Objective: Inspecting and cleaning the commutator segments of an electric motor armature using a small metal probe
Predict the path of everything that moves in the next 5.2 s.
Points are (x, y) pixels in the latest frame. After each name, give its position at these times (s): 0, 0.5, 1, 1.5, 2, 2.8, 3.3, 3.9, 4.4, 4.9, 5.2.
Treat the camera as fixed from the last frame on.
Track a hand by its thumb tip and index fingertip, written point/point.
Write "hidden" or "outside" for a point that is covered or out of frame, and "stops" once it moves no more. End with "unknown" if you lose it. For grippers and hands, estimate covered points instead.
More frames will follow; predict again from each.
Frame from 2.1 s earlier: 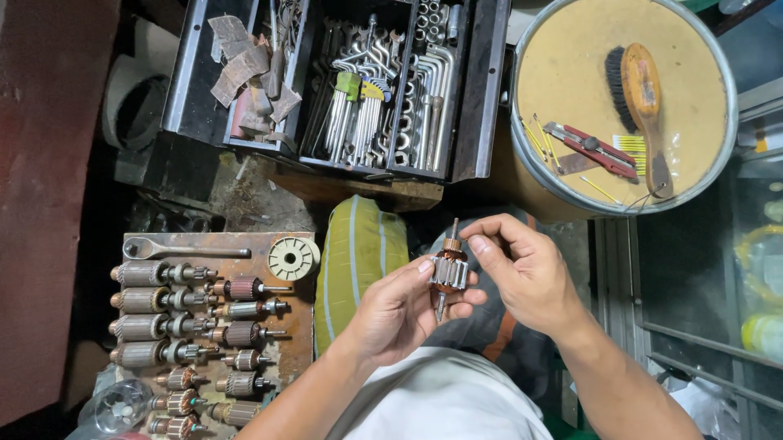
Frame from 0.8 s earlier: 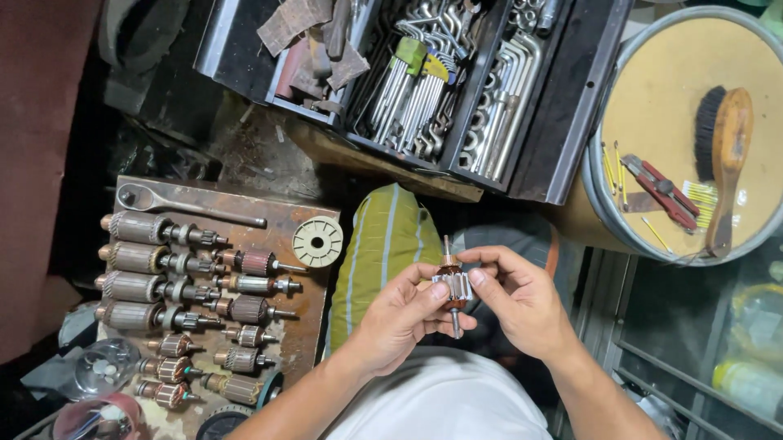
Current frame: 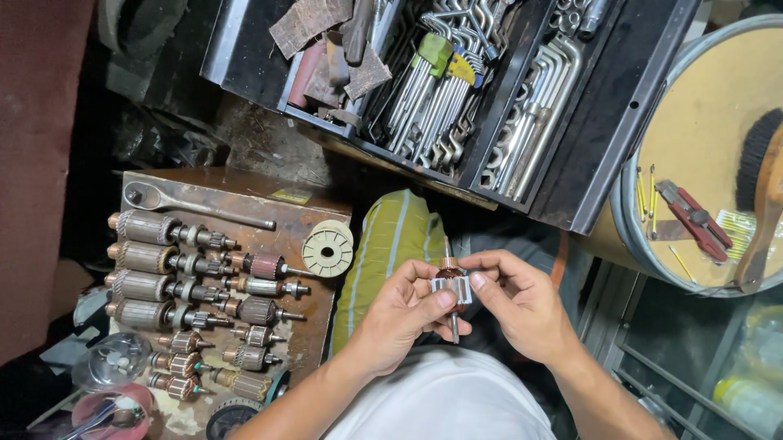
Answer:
small copper-wound motor armature with white slot insulation: (451, 290) (450, 291) (436, 281) (422, 280) (425, 287) (469, 319) (469, 317) (472, 321) (474, 313) (478, 313) (481, 315)
left hand: (446, 300)/(441, 283) (438, 299)/(446, 286) (424, 289)/(431, 269) (410, 288)/(418, 264) (412, 296)/(418, 268) (460, 331)/(462, 303) (483, 353)/(461, 298) (491, 346)/(469, 308) (475, 332)/(469, 296) (470, 329)/(479, 299) (474, 330)/(481, 298)
right hand: (477, 283)/(462, 266) (476, 287)/(461, 267) (494, 286)/(480, 268) (551, 295)/(538, 278) (579, 309)/(565, 292) (516, 341)/(503, 304) (499, 327)/(492, 302) (497, 324)/(486, 293) (502, 320)/(494, 297) (509, 315)/(497, 300) (513, 311)/(500, 303)

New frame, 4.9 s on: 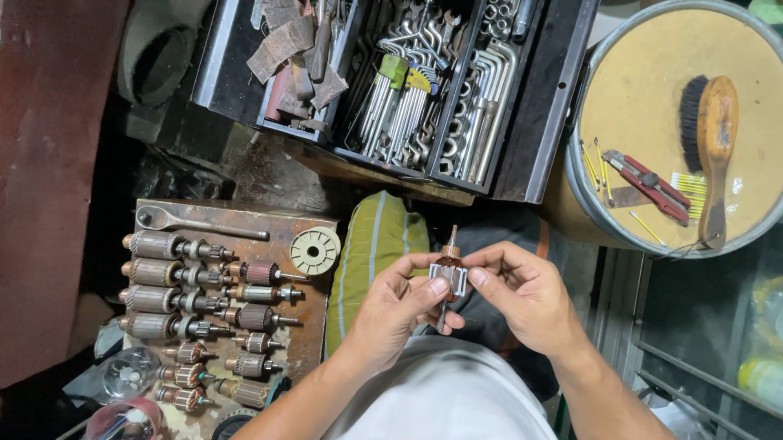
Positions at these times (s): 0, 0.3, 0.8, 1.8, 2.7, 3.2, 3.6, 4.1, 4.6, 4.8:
left hand: (438, 288)/(448, 264) (441, 289)/(451, 265) (447, 292)/(444, 261) (432, 280)/(447, 261) (438, 295)/(447, 265) (438, 295)/(441, 256) stops

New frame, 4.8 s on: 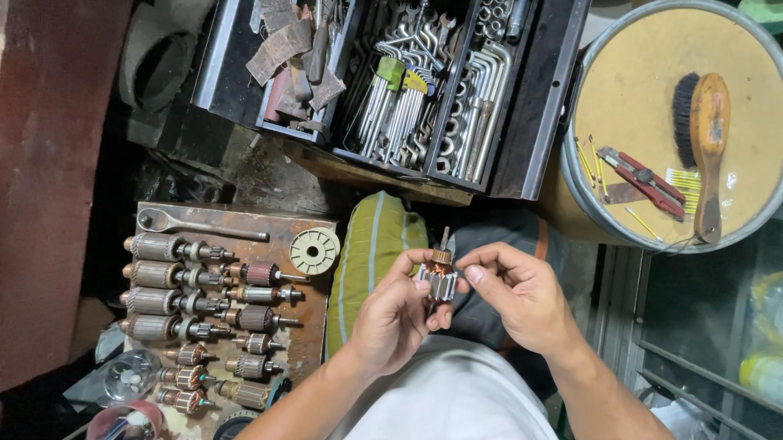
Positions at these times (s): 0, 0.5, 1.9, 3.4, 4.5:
left hand: (423, 286)/(438, 257) (444, 290)/(433, 256) (444, 292)/(433, 264) (447, 299)/(429, 263) (430, 288)/(436, 257)

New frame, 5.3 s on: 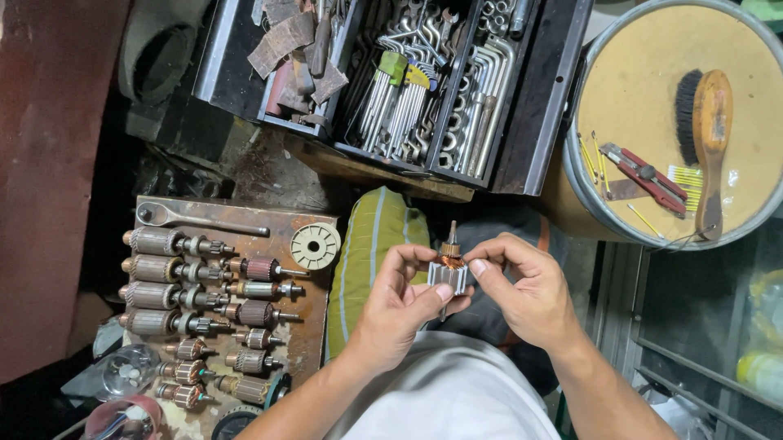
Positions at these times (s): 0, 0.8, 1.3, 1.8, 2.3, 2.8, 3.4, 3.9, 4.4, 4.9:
small copper-wound motor armature with white slot insulation: (448, 276) (445, 277) (424, 284) (413, 278) (413, 281) (412, 280) (412, 283) (417, 287) (427, 292) (432, 298)
left hand: (442, 291)/(433, 256) (428, 283)/(435, 260) (405, 288)/(413, 271) (399, 287)/(402, 266) (401, 292)/(399, 267) (399, 293)/(398, 266) (397, 294)/(399, 266) (401, 298)/(403, 268) (420, 307)/(408, 274) (429, 317)/(411, 283)
right hand: (479, 267)/(469, 263) (472, 268)/(466, 263) (451, 274)/(444, 273) (438, 264)/(433, 266) (439, 265)/(434, 267) (438, 267)/(433, 269) (440, 270)/(434, 273) (446, 272)/(439, 273) (453, 276)/(445, 274) (458, 282)/(451, 280)

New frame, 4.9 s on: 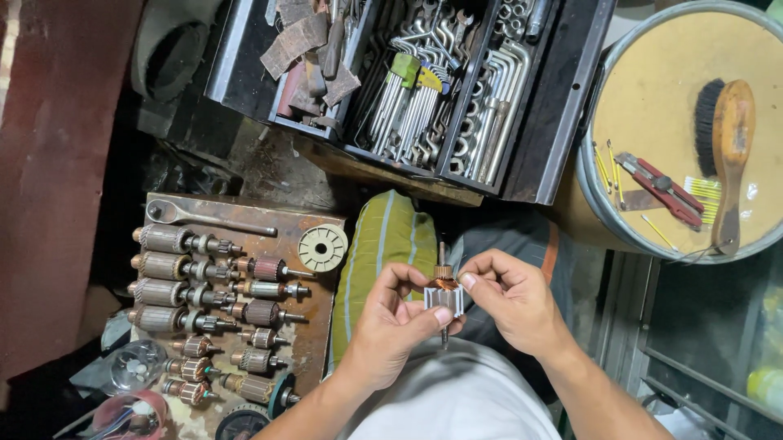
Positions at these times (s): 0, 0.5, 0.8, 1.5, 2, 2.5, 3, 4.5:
left hand: (441, 318)/(423, 283) (449, 322)/(426, 288) (456, 327)/(429, 291) (453, 321)/(430, 291) (456, 323)/(429, 291) (435, 309)/(428, 281) (428, 303)/(428, 282) (435, 318)/(421, 283)

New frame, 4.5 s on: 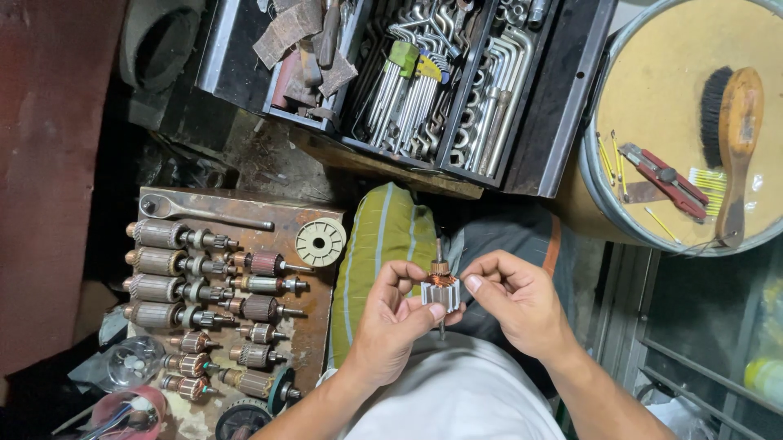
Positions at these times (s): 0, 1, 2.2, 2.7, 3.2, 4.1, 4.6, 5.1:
left hand: (434, 312)/(420, 276) (428, 301)/(437, 271) (415, 289)/(447, 272) (411, 291)/(448, 274) (423, 301)/(434, 266) (431, 309)/(445, 271) (436, 317)/(443, 272) (442, 325)/(442, 274)

